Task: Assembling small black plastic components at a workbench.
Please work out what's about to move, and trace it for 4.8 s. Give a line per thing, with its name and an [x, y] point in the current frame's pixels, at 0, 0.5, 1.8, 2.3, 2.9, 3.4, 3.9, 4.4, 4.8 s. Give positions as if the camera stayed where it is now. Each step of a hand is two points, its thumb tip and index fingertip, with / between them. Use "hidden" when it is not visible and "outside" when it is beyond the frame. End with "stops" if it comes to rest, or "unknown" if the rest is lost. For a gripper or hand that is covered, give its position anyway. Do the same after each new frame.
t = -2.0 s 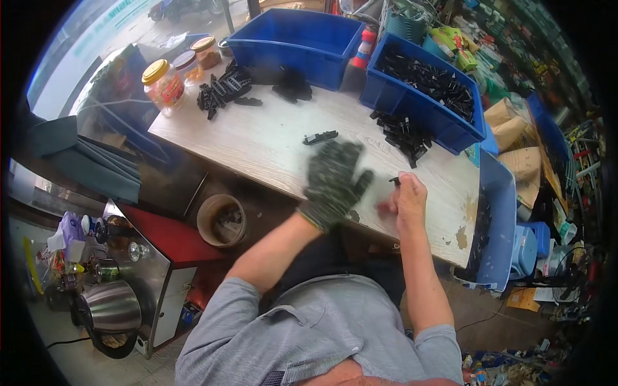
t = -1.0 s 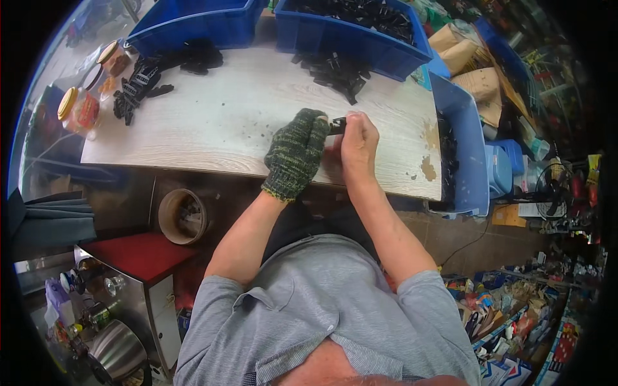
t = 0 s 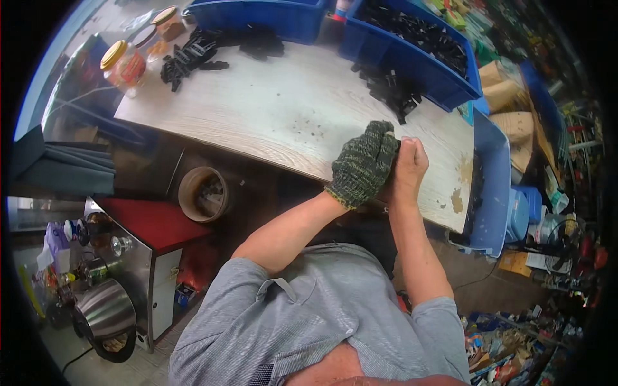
long black plastic housing: hidden hidden [317, 96] [312, 106] [321, 102] [379, 143] [379, 145] [416, 137] [440, 132]
small black plastic clip: hidden hidden hidden [389, 129] [384, 135] [391, 137] [391, 140] [396, 144] [449, 139]
left hand: [385, 143]/[385, 128] [238, 64]/[222, 61] [326, 113]/[322, 97] [382, 138]/[377, 133] [316, 110]/[311, 98] [366, 140]/[370, 131] [367, 138]/[370, 122] [386, 146]/[386, 131] [269, 59]/[266, 51]
right hand: [407, 138]/[400, 152] [411, 134]/[404, 146] [394, 111]/[403, 120] [390, 122]/[385, 135] [392, 126]/[385, 143] [402, 129]/[390, 141] [403, 134]/[394, 147] [408, 136]/[398, 148] [456, 137]/[446, 143]

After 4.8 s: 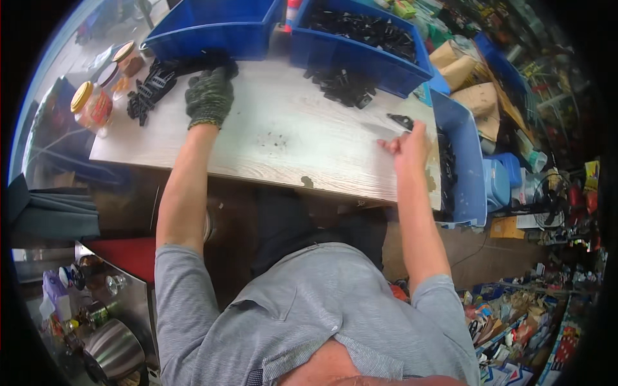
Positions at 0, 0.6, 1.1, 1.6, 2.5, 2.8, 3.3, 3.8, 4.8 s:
long black plastic housing: hidden hidden [265, 91] [273, 107] [283, 108] [281, 105] [340, 139] [343, 140] [411, 135]
small black plastic clip: hidden hidden [366, 100] [349, 120] [345, 134] [346, 128] [346, 131] [349, 133] [358, 139]
left hand: [227, 79]/[223, 71] [244, 88]/[239, 83] [277, 100]/[267, 92] [313, 128]/[317, 107] [275, 116]/[274, 103] [276, 118]/[274, 111] [329, 135]/[329, 128] [332, 130]/[331, 120] [342, 132]/[339, 118]
right hand: [416, 120]/[408, 128] [370, 103]/[375, 112] [363, 100]/[370, 112] [352, 120]/[350, 127] [352, 126]/[344, 139] [355, 121]/[345, 133] [355, 125]/[349, 142] [357, 127]/[352, 144] [366, 129]/[362, 143]

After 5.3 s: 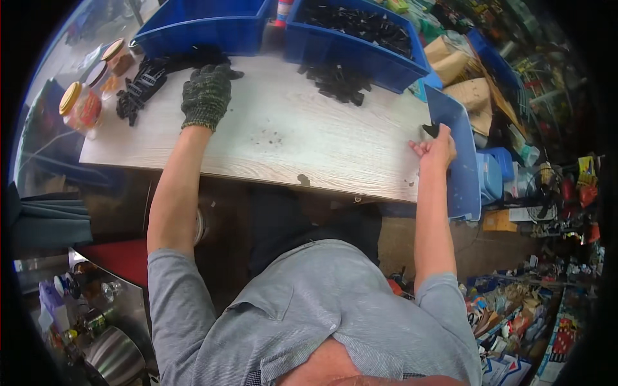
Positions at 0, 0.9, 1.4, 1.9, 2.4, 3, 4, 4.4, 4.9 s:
long black plastic housing: [430, 130] [413, 126] hidden hidden hidden hidden hidden hidden hidden
long black plastic housing: [233, 74] [256, 92] [259, 92] [257, 91] [249, 92] [249, 92] [337, 135] [331, 133] [331, 134]
small black plastic clip: hidden hidden hidden [344, 95] [327, 118] [331, 129] [346, 128] [338, 130] [340, 129]
left hand: [226, 75]/[224, 66] [242, 95]/[246, 88] [245, 94]/[247, 86] [245, 94]/[247, 84] [315, 118]/[314, 107] [309, 128]/[310, 108] [321, 142]/[321, 129] [321, 127]/[323, 115] [318, 128]/[317, 114]
right hand: [440, 123]/[432, 127] [412, 118]/[414, 121] [364, 100]/[369, 105] [344, 100]/[348, 101] [335, 120]/[333, 122] [338, 118]/[330, 134] [356, 120]/[344, 126] [350, 125]/[339, 136] [349, 122]/[345, 139]

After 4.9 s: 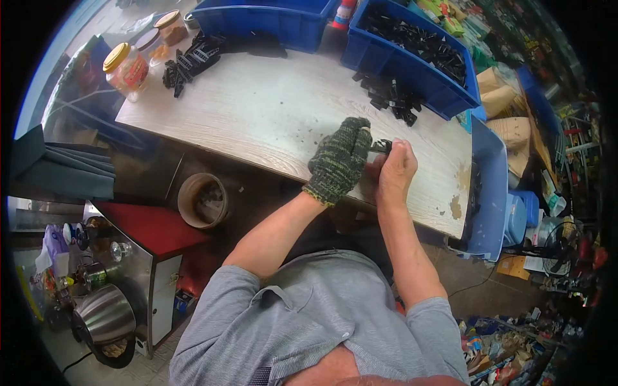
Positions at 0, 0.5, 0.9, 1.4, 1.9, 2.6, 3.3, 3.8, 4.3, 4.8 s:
long black plastic housing: [378, 148] [380, 151] [381, 154] [379, 158] [381, 153] [389, 152] [397, 151] [400, 161] hidden hidden
small black plastic clip: [386, 145] [386, 146] [386, 148] [388, 150] [390, 146] [397, 151] [407, 153] [408, 163] hidden hidden
left hand: [366, 139]/[367, 124] [378, 147]/[378, 132] [371, 143]/[370, 136] [366, 143]/[365, 137] [370, 141]/[368, 134] [386, 152]/[384, 137] [383, 143]/[386, 132] [383, 149]/[387, 142] [386, 155]/[386, 146] [388, 157]/[391, 149]
right hand: [397, 140]/[389, 156] [399, 144]/[392, 154] [397, 142]/[385, 153] [402, 145]/[390, 157] [402, 142]/[392, 158] [404, 144]/[396, 154] [398, 153]/[397, 146] [397, 164]/[398, 152] [500, 196]/[495, 194] [472, 176]/[467, 178]

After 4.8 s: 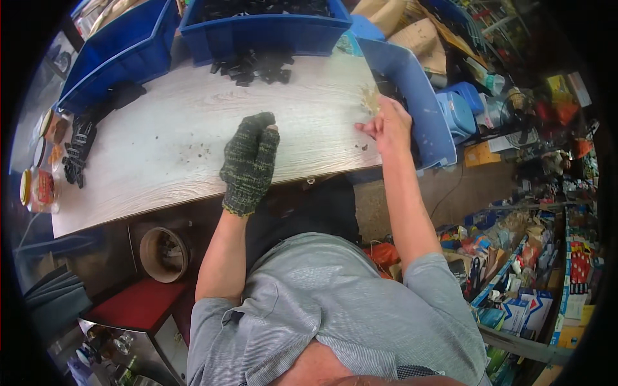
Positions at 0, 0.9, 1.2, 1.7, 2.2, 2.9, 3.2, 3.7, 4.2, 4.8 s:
small black plastic clip: hidden [286, 82] [274, 107] [271, 111] [268, 116] [275, 111] [271, 112] [257, 115] [263, 110] [275, 109]
long black plastic housing: hidden hidden hidden hidden hidden hidden hidden hidden [172, 107] [269, 120]
left hand: [271, 128]/[271, 118] [249, 110]/[249, 96] [262, 106]/[265, 92] [254, 111]/[249, 92] [213, 100]/[207, 85] [142, 102]/[138, 96] [138, 103]/[136, 101] [154, 106]/[146, 103] [170, 119]/[172, 108] [254, 123]/[255, 114]
right hand: [381, 95]/[378, 100] [290, 83]/[293, 89] [275, 106]/[275, 113] [268, 103]/[261, 113] [273, 104]/[272, 120] [281, 99]/[275, 114] [278, 101]/[272, 114] [265, 106]/[261, 117] [273, 101]/[268, 113] [285, 99]/[274, 112]

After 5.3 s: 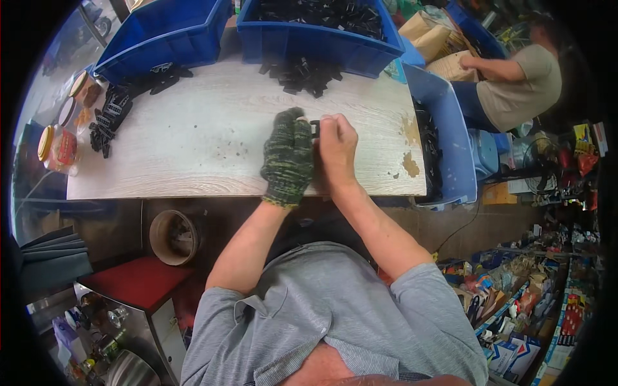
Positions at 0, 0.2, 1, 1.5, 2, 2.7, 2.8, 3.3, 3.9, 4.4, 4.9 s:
small black plastic clip: [316, 124] [320, 124] [318, 123] [323, 126] [344, 126] hidden hidden hidden hidden hidden hidden
long black plastic housing: [314, 134] [319, 135] [309, 134] [322, 133] [331, 127] hidden hidden hidden hidden hidden hidden
small black plastic clip: hidden hidden hidden hidden hidden [319, 109] [325, 113] [331, 121] [333, 123] [329, 122] [328, 126]
long black plastic housing: hidden hidden hidden hidden hidden hidden hidden hidden [190, 86] [322, 137] [322, 134]
left hand: [301, 124]/[299, 112] [305, 124]/[304, 114] [292, 125]/[295, 120] [312, 125]/[309, 112] [298, 93]/[297, 83] [311, 112]/[311, 102] [314, 117]/[315, 105] [207, 82]/[195, 66] [182, 96]/[179, 88] [302, 136]/[305, 128] [306, 128]/[308, 118]
right hand: [325, 117]/[325, 135] [327, 118]/[328, 136] [326, 119]/[324, 135] [333, 118]/[330, 133] [354, 119]/[346, 131] [374, 107]/[363, 116] [348, 109]/[340, 121] [336, 111]/[330, 131] [339, 114]/[334, 134] [341, 113]/[329, 129] [336, 117]/[330, 134]

